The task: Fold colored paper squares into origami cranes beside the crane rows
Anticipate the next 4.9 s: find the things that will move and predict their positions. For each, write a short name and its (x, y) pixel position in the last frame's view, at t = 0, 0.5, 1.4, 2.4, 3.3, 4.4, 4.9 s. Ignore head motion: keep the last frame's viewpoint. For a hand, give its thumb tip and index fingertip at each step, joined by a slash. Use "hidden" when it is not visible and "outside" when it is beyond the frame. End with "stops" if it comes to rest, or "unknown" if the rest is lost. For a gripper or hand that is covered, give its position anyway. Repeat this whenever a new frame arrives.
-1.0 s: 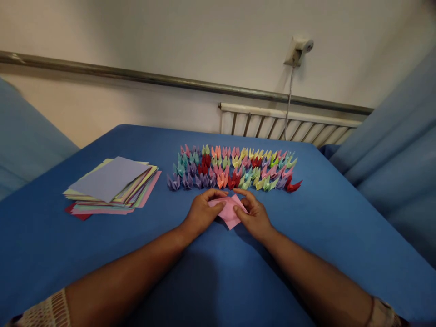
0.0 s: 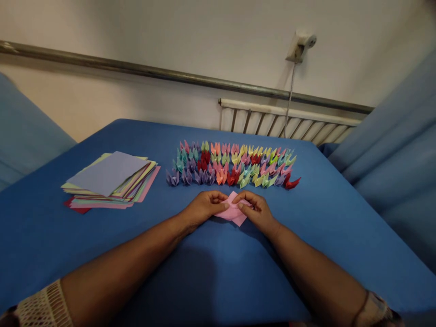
pink origami paper: (233, 210) (232, 204) (232, 209) (226, 200) (228, 198) (225, 206) (230, 203)
left hand: (232, 206)/(230, 202) (232, 200)/(225, 203) (239, 210)/(238, 205) (235, 203)/(234, 200) (229, 194)/(223, 195) (223, 205)/(226, 195) (228, 209)/(234, 204)
right hand: (239, 205)/(235, 205) (245, 194)/(237, 192) (233, 202)/(238, 205) (233, 200)/(234, 203) (236, 198)/(240, 199) (238, 203)/(242, 208) (249, 206)/(243, 204)

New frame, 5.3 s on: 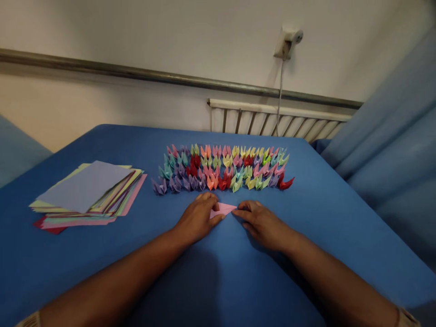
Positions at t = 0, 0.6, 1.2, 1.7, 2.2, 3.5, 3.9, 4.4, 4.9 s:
left hand: (223, 216)/(219, 212) (220, 212)/(218, 216) (219, 211)/(218, 214) (220, 212)/(218, 213) (220, 212)/(218, 214) (217, 210)/(219, 212) (213, 226)/(222, 214) (216, 223)/(219, 218) (221, 226)/(221, 212)
right hand: (246, 225)/(231, 214) (241, 228)/(229, 212) (239, 228)/(233, 209) (233, 234)/(228, 208) (236, 235)/(233, 209) (224, 241)/(228, 206) (230, 228)/(240, 198) (226, 220)/(223, 201) (221, 204)/(221, 201)

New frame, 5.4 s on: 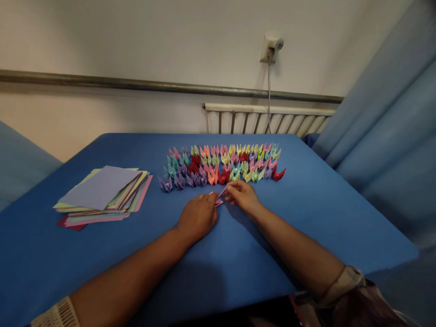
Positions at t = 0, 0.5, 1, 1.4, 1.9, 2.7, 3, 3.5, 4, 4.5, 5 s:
pink origami paper: (219, 198) (221, 196) (214, 200) (215, 201) (215, 201) (219, 205) (221, 203) (220, 203) (222, 203) (222, 201) (221, 207)
left hand: (215, 208)/(218, 201) (218, 210)/(219, 200) (216, 194)/(213, 191) (216, 196)/(213, 193) (205, 193)/(203, 183) (215, 217)/(221, 212) (217, 210)/(220, 211) (217, 207)/(212, 210) (218, 208)/(219, 210) (220, 206)/(222, 191) (219, 202)/(221, 203)
right hand: (226, 189)/(226, 187) (218, 201)/(217, 186) (217, 199)/(222, 196) (217, 202)/(220, 195) (222, 203)/(222, 197) (227, 214)/(226, 210) (228, 209)/(229, 211) (230, 213)/(226, 209) (235, 224)/(228, 215) (223, 207)/(224, 197) (228, 211)/(224, 210)

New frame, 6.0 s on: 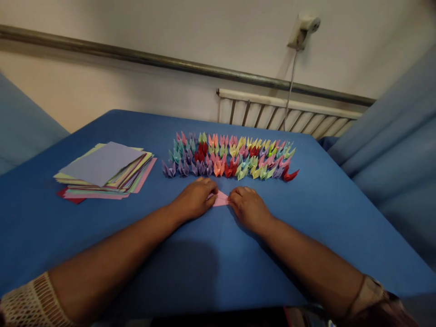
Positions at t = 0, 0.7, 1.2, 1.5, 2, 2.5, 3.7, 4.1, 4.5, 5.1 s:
pink origami paper: (221, 199) (217, 214) (218, 215) (218, 215) (217, 216) (217, 216) (217, 216) (215, 214) (221, 198) (224, 196)
left hand: (215, 197)/(217, 196) (212, 206)/(212, 207) (215, 218)/(220, 215) (219, 217)/(217, 222) (219, 212)/(221, 213) (216, 206)/(214, 206) (216, 205)/(213, 203) (215, 206)/(215, 195) (216, 191)/(214, 174) (230, 199)/(229, 197)
right hand: (230, 202)/(229, 201) (224, 211)/(222, 209) (222, 222)/(224, 216) (222, 219)/(223, 215) (222, 218)/(223, 213) (228, 220)/(221, 213) (224, 207)/(220, 199) (222, 210)/(222, 204) (225, 196)/(231, 200) (227, 196)/(231, 196)

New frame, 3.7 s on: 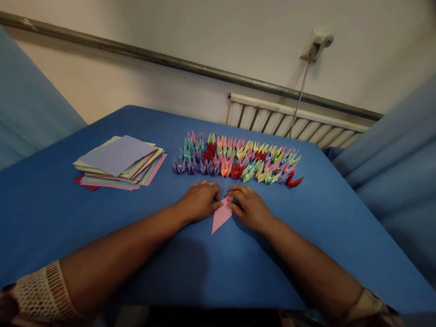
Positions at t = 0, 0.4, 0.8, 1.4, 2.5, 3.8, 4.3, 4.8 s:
pink origami paper: (221, 213) (220, 212) (228, 197) (231, 195) (231, 192) (231, 190) (232, 193) (226, 187)
left hand: (222, 203)/(218, 201) (220, 204)/(221, 193) (223, 189)/(223, 173) (236, 198)/(235, 196) (236, 205)/(234, 191) (231, 191)/(228, 195) (236, 198)/(235, 195) (224, 183)/(225, 183)
right hand: (229, 205)/(226, 198) (226, 208)/(227, 203) (231, 195)/(236, 199) (234, 195)/(237, 196) (236, 190)/(237, 200) (240, 186)/(237, 198) (242, 184)/(242, 199) (246, 185)/(239, 191)

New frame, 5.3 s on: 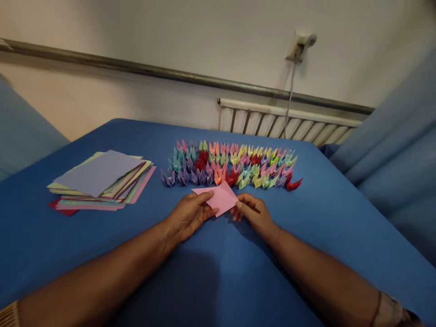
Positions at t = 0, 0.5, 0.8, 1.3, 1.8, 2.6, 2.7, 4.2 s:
pink origami paper: (220, 198) (220, 198) (222, 198) (228, 211) (228, 217) (223, 211) (223, 211) (232, 204)
left hand: (216, 194)/(218, 192) (215, 194)/(218, 192) (217, 195)/(221, 193) (230, 205)/(235, 208) (230, 206)/(229, 217) (228, 203)/(229, 208) (229, 204)/(228, 209) (228, 200)/(230, 204)
right hand: (235, 203)/(233, 208) (235, 202)/(233, 208) (232, 207)/(232, 204) (230, 211)/(229, 197) (230, 211)/(229, 210) (237, 198)/(234, 205) (232, 202)/(234, 207) (237, 198)/(239, 205)

